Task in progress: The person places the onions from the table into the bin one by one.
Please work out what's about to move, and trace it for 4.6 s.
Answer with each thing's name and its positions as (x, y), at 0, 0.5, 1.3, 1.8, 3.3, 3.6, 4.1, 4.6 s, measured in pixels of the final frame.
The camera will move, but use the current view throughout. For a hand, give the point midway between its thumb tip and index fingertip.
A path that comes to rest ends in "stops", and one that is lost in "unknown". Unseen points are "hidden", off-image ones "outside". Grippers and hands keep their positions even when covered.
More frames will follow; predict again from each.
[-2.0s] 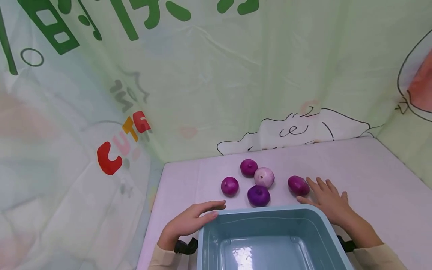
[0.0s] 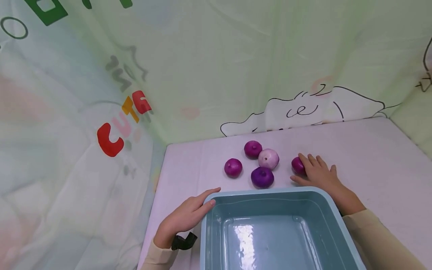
magenta onion: (298, 166) (298, 166) (297, 164) (306, 155) (220, 218) (216, 234) stops
right hand: (305, 167) (305, 167) (305, 165) (311, 154) (235, 204) (230, 222) (230, 229) (232, 232)

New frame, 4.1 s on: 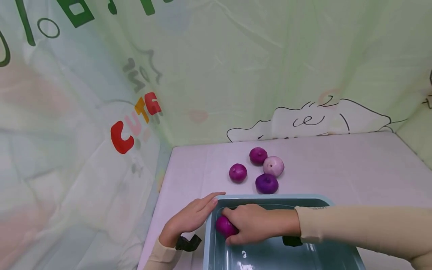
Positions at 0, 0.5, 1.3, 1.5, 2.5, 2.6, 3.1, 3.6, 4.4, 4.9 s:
magenta onion: (227, 226) (227, 227) (248, 257) stops
right hand: (234, 231) (235, 234) (232, 233) (232, 233) (234, 207) (238, 200) (266, 155) (293, 129) (291, 144) (283, 156)

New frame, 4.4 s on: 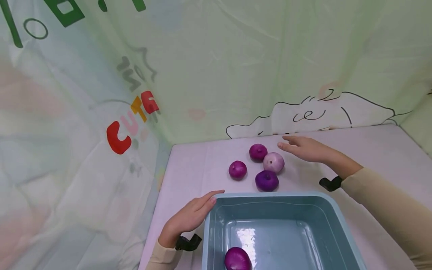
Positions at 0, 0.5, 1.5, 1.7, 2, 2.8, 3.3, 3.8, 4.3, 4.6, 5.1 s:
pale lilac onion: (273, 163) (273, 163) (271, 164) (271, 164) (271, 165) (277, 163) (289, 148) (290, 134) (278, 139) (266, 153) (247, 182)
right hand: (290, 141) (283, 153) (280, 160) (280, 161) (279, 162) (286, 161) (297, 145) (298, 131) (287, 135) (272, 149) (252, 180)

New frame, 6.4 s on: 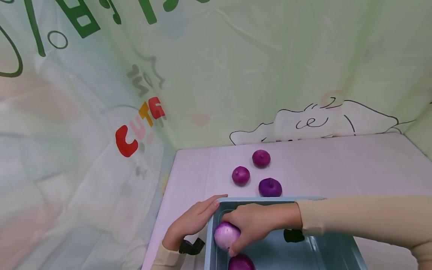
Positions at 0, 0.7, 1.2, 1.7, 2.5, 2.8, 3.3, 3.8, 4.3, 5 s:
pale lilac onion: (227, 235) (231, 233) (237, 229) stops
right hand: (235, 239) (235, 238) (231, 235) (230, 206) (266, 133) (270, 141) (271, 159) (273, 177) (275, 187) (273, 191)

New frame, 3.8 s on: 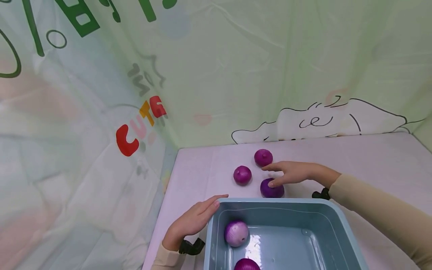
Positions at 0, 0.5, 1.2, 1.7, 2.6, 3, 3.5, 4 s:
dark purple onion: (272, 188) (271, 188) (271, 190) (272, 177) (272, 156) (261, 178) (242, 227) (236, 261)
right hand: (275, 177) (277, 188) (275, 192) (277, 180) (277, 160) (266, 183) (248, 230) (241, 265)

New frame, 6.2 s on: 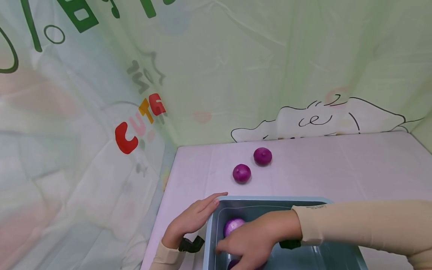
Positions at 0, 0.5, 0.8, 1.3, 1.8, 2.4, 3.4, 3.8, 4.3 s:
right hand: (232, 264) (231, 254) (226, 234) (232, 179) (251, 133) (265, 135) (268, 154) (267, 156) (267, 157)

